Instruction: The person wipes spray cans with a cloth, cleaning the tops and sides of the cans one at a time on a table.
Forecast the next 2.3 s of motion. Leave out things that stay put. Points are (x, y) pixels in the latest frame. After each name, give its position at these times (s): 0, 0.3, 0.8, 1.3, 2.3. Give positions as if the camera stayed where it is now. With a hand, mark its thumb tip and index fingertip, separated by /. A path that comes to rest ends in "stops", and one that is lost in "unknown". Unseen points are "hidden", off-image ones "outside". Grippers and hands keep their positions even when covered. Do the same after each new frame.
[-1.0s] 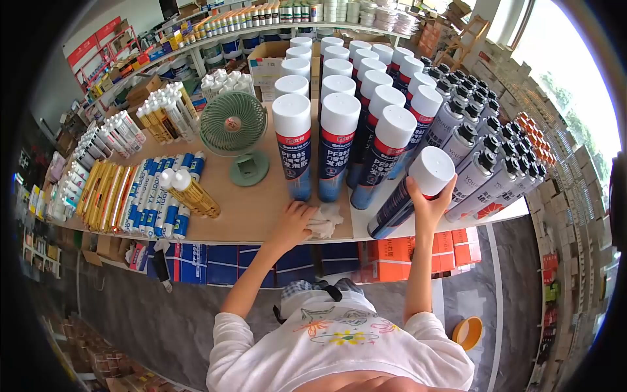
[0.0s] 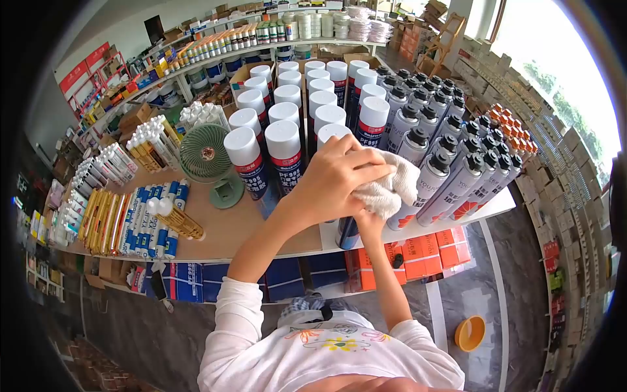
off-white cloth: (390, 184) (396, 171) (393, 169) (392, 164) (374, 201)
left hand: (365, 188)/(390, 167) (375, 177)/(394, 155) (374, 176)/(390, 156) (377, 165)/(388, 146) (353, 206)/(371, 182)

